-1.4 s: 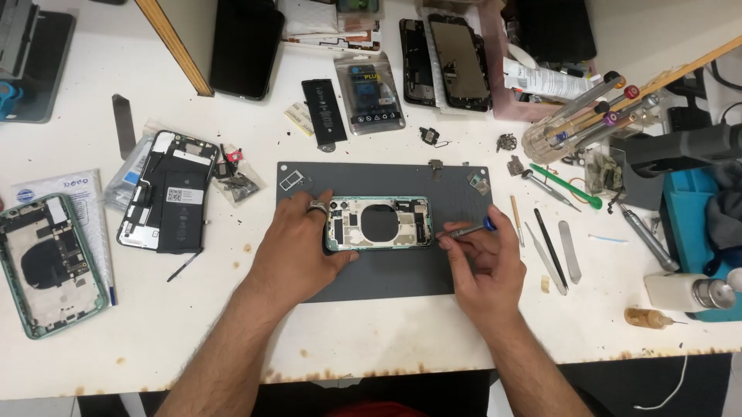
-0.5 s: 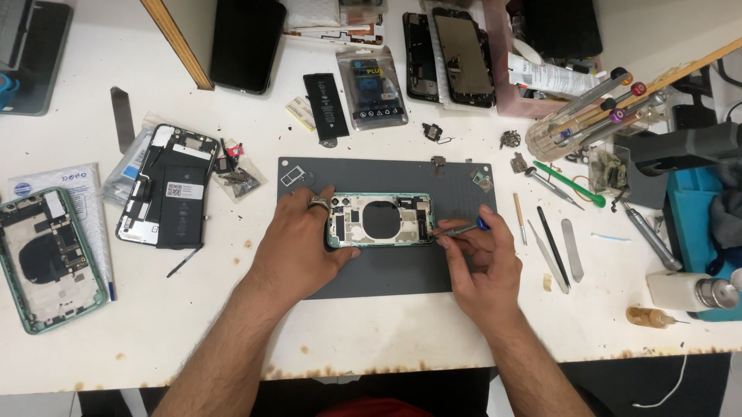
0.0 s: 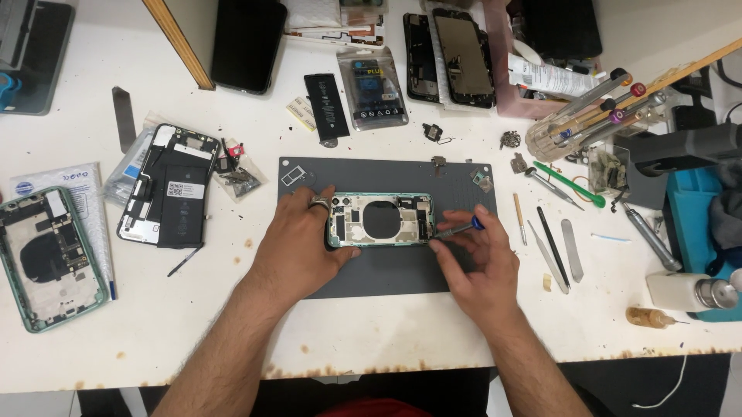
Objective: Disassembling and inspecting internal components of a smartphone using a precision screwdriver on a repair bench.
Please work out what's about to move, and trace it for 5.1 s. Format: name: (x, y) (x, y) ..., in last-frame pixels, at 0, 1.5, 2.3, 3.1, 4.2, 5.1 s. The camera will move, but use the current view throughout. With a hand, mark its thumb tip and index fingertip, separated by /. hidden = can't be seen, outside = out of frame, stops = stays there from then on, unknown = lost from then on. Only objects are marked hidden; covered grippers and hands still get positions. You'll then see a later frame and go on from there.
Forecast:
blue-capped precision screwdriver: (457, 229) (458, 229) (461, 228) (465, 225) (474, 218) (514, 206)
right hand: (439, 247)/(475, 206) (454, 245)/(476, 207) (446, 243)/(481, 206) (449, 242)/(487, 203) (452, 236)/(497, 190) (498, 219)/(499, 201)

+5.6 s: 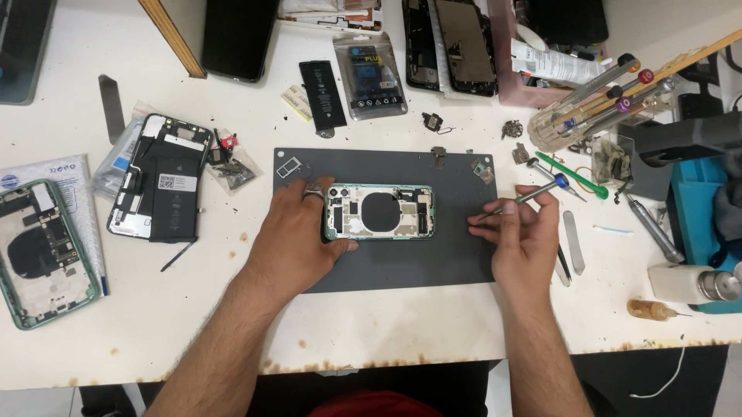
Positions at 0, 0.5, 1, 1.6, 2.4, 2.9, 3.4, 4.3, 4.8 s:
blue-capped precision screwdriver: (524, 197) (560, 202) (551, 203) (543, 194) (510, 195) (512, 193) (501, 194) hidden hidden
left hand: (347, 245)/(322, 189) (347, 245)/(322, 188) (346, 245)/(325, 181) (347, 245)/(322, 190) (361, 248)/(335, 241) unknown
right hand: (511, 205)/(516, 188) (543, 207)/(547, 191) (531, 208)/(537, 191) (535, 206)/(532, 186) (504, 201)/(507, 184) (510, 201)/(510, 187) (508, 207)/(506, 194) (483, 186)/(487, 165) (444, 164)/(440, 139)

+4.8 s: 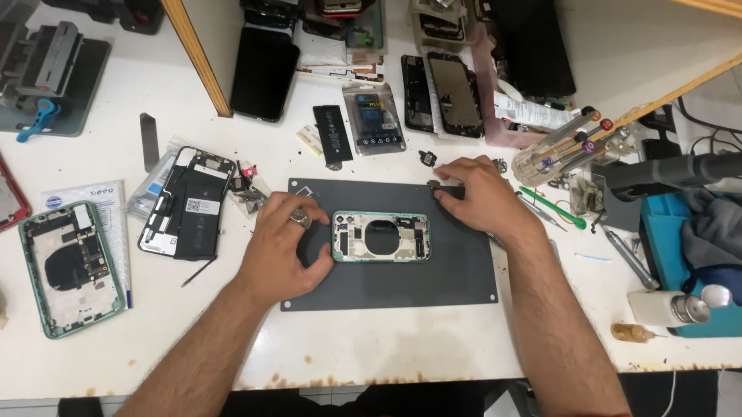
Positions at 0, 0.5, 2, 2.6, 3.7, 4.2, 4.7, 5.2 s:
small metal phone component with flex cable: (434, 184) (433, 183) (428, 194) (406, 219) (406, 216) (405, 216) (407, 215) (459, 185)
right hand: (441, 195)/(437, 173) (439, 190)/(432, 176) (435, 202)/(428, 188) (409, 224)/(406, 213) (408, 220)/(406, 209) (408, 220)/(405, 209) (410, 219)/(406, 208) (461, 193)/(461, 178)

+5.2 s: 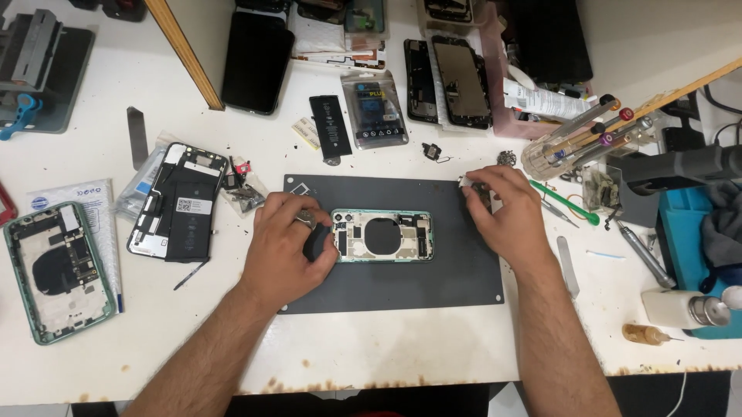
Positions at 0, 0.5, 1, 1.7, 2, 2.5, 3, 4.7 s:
green phone housing without logic board: (383, 235) (384, 236) (376, 241) (360, 247) (368, 245) (365, 245) (361, 243) (353, 207)
small metal phone component with flex cable: (465, 182) (441, 202) stops
left hand: (329, 235)/(329, 226) (327, 234)/(327, 225) (292, 223)/(300, 224) (246, 213)/(249, 204) (250, 210)/(251, 201) (261, 211)/(262, 199) (262, 214)/(263, 202) (434, 300)/(444, 299)
right hand: (466, 190)/(466, 175) (447, 208)/(441, 195) (452, 202)/(450, 187) (387, 271)/(378, 212) (383, 276)/(379, 212) (379, 280)/(371, 194) (377, 277)/(373, 188) (367, 238)/(368, 168)

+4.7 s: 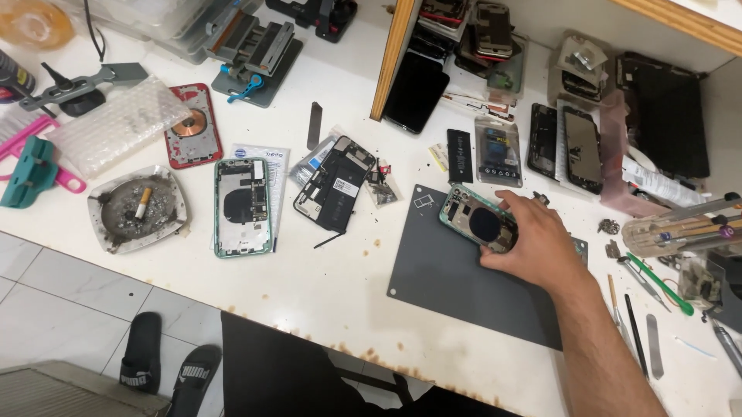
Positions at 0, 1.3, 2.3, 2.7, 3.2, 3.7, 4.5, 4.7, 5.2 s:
green phone housing without logic board: (481, 221) (476, 223) (473, 231) (474, 232) (475, 232) (479, 229) (477, 212) (482, 201) (485, 191)
green phone housing with logic board: (242, 207) (242, 207) (245, 193) (239, 191) (229, 193) (275, 199) (365, 227) (380, 228) (417, 226)
left hand: (533, 323)/(538, 327) outside (280, 218)/(220, 192) (271, 214)/(220, 211) (264, 220)/(209, 205) (307, 222)/(255, 183) (362, 244)/(356, 204) (383, 219)/(369, 201) (399, 201)/(411, 193)
right hand: (482, 252)/(499, 194) (481, 253)/(491, 198) (480, 264)/(495, 212) (517, 247)/(526, 199) (495, 273)/(501, 211) (493, 264)/(509, 207) (492, 248)/(502, 195) (496, 237)/(504, 187) (500, 223)/(505, 173)

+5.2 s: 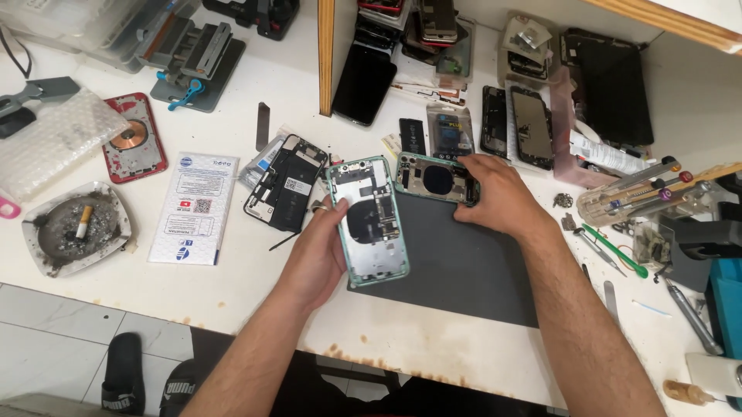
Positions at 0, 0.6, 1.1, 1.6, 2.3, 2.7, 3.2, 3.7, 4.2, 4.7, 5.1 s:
blue-capped precision screwdriver: (555, 264) (555, 264) (555, 264) (555, 264) (555, 264) (555, 264) (555, 264) (555, 264) (562, 238) (513, 232) (516, 229)
green phone housing without logic board: (437, 180) (458, 176) stops
green phone housing with logic board: (369, 221) (433, 203) (445, 210) (450, 214) (457, 219) (459, 221) (461, 223) (464, 228) (464, 231) (460, 225) (457, 219)
left hand: (345, 198)/(361, 188) (411, 196)/(412, 189) (407, 215)/(403, 188) (411, 222)/(405, 201) (418, 226)/(411, 202) (421, 228)/(412, 212) (416, 231)/(419, 216) (415, 236)/(420, 223) (416, 235)/(423, 222) (417, 230)/(423, 213) (416, 226)/(421, 203)
right hand: (457, 209)/(459, 160) (454, 246)/(459, 212) (476, 235)/(478, 220) (488, 229)/(487, 220) (494, 235)/(493, 229) (496, 233)/(492, 230) (488, 226)/(482, 220) (567, 265)/(564, 244) (550, 255)/(553, 234) (499, 245)/(543, 214) (501, 239)/(544, 209)

